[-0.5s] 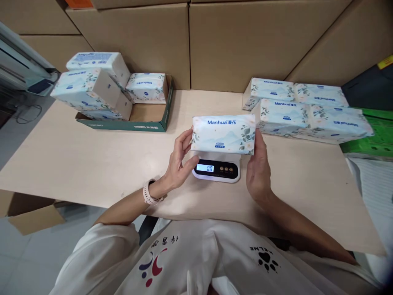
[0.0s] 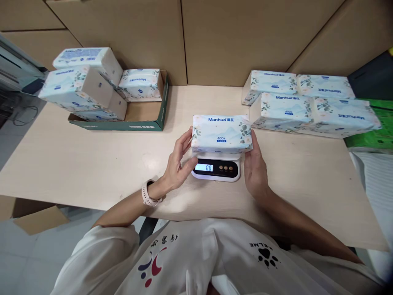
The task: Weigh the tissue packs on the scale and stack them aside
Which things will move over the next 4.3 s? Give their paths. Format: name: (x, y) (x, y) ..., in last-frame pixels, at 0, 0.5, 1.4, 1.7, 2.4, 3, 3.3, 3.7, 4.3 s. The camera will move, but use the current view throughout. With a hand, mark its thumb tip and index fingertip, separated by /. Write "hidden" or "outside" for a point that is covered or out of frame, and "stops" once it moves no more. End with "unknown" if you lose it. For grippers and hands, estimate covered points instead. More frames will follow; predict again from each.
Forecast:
white and blue floral tissue pack: (222, 134) (222, 133) (222, 133) (222, 133) (222, 133) (222, 133) (226, 131) (381, 43) (359, 74)
left hand: (197, 161)/(192, 131) (176, 138)/(183, 131) (176, 137)/(182, 133) (176, 137)/(183, 133) (176, 137)/(183, 133) (178, 137)/(182, 130) (199, 149)/(203, 133) (346, 64)/(318, 47) (267, 61)/(259, 38)
right hand: (254, 154)/(250, 129) (272, 141)/(253, 132) (271, 141)/(253, 133) (269, 141)/(252, 132) (267, 142)/(251, 132) (265, 148)/(254, 134) (244, 148)/(246, 130) outside outside

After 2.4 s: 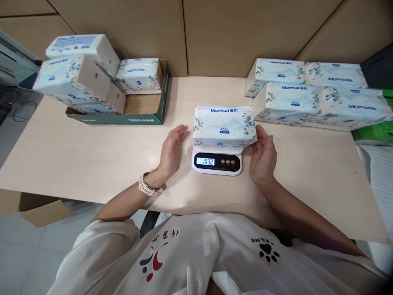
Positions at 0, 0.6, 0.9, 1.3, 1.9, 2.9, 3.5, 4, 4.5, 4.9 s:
white and blue floral tissue pack: (224, 125) (224, 125) (228, 124) outside (373, 56) stops
white and blue floral tissue pack: (71, 79) (71, 79) (71, 79) (71, 79) (71, 79) (73, 88) (216, 96) (218, 124) stops
left hand: (176, 130)/(184, 127) (178, 130)/(183, 123) (200, 142)/(204, 126) (367, 42)/(333, 27) (275, 45)/(267, 20) (2, 72)/(30, 79) (182, 131)/(194, 99) (197, 138)/(205, 121) (157, 124)/(163, 123) (164, 127)/(168, 126)
right hand: (272, 135)/(255, 124) (269, 140)/(258, 127) (248, 141)/(250, 122) outside outside unknown

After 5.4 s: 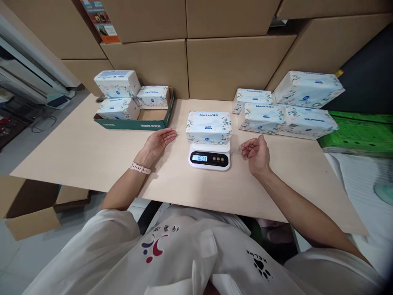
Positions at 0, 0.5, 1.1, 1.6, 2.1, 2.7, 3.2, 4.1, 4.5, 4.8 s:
white and blue floral tissue pack: (209, 128) (209, 128) (209, 128) (209, 128) (209, 128) (318, 87) (327, 106) (317, 106) stops
white and blue tissue pack with barcode: (117, 84) (117, 84) (117, 84) (117, 84) (117, 84) (117, 84) (117, 84) (117, 84) (115, 44) (204, 79)
left hand: (168, 130)/(171, 129) (167, 130)/(171, 129) (167, 131)/(172, 130) (168, 131)/(172, 130) (177, 129)/(183, 128) (284, 107)/(281, 87) (302, 111)/(294, 95) (83, 68)/(93, 76) (88, 47)/(102, 46) (174, 112)/(178, 86)
right hand: (265, 131)/(246, 147) (268, 131)/(245, 147) (266, 132)/(243, 147) (263, 132)/(241, 147) (235, 142)/(231, 129) (345, 100)/(339, 91) (360, 112)/(366, 108) unknown

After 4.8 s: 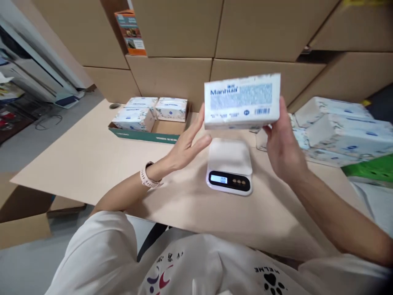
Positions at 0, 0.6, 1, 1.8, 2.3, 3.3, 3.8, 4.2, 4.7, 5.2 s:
white and blue tissue pack with barcode: (241, 102) (236, 146) (237, 147) (237, 147) (237, 147) (237, 147) (283, 127) (293, 128) (276, 126) (300, 124)
left hand: (211, 136)/(214, 107) (221, 164)/(220, 140) (197, 142)/(199, 138) (197, 147)/(202, 147) (198, 148)/(202, 147) (204, 151)/(206, 146) unknown
right hand: (280, 126)/(272, 94) (271, 161)/(258, 142) (289, 163)/(273, 156) (284, 163)/(267, 161) (284, 164)/(266, 161) (278, 166)/(263, 158) (305, 149)/(303, 131) (287, 149)/(333, 131) (268, 143)/(287, 126) (306, 133)/(306, 118)

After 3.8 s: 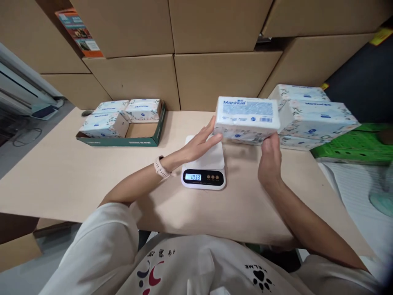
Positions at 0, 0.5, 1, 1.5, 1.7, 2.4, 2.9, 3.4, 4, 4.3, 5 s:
white and blue tissue pack with barcode: (247, 119) (261, 118) (245, 118) (265, 113) (256, 113) (263, 114) stops
white and blue floral tissue pack: (143, 110) (143, 110) (143, 110) (143, 110) (143, 110) (146, 112) (124, 43) (207, 139) (206, 142) stops
right hand: (261, 139)/(262, 121) (255, 140)/(291, 118) (237, 136)/(252, 117) (266, 123)/(266, 108) (244, 113)/(246, 94) unknown

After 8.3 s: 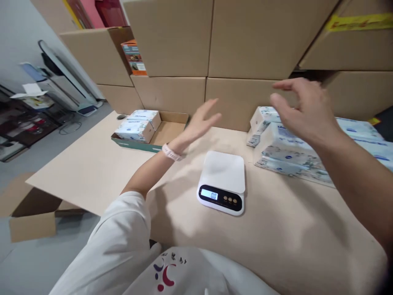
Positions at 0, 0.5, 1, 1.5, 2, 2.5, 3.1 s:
white and blue floral tissue pack: (134, 131) (134, 131) (146, 116) (235, 147) (227, 162) stops
left hand: (217, 115)/(216, 101) (115, 127)/(116, 129) unknown
right hand: (272, 99)/(269, 89) (150, 123)/(151, 128) (154, 107)/(155, 114) (259, 165)/(256, 144) (247, 173)/(242, 157) (269, 181)/(262, 166) (267, 179)/(258, 167)

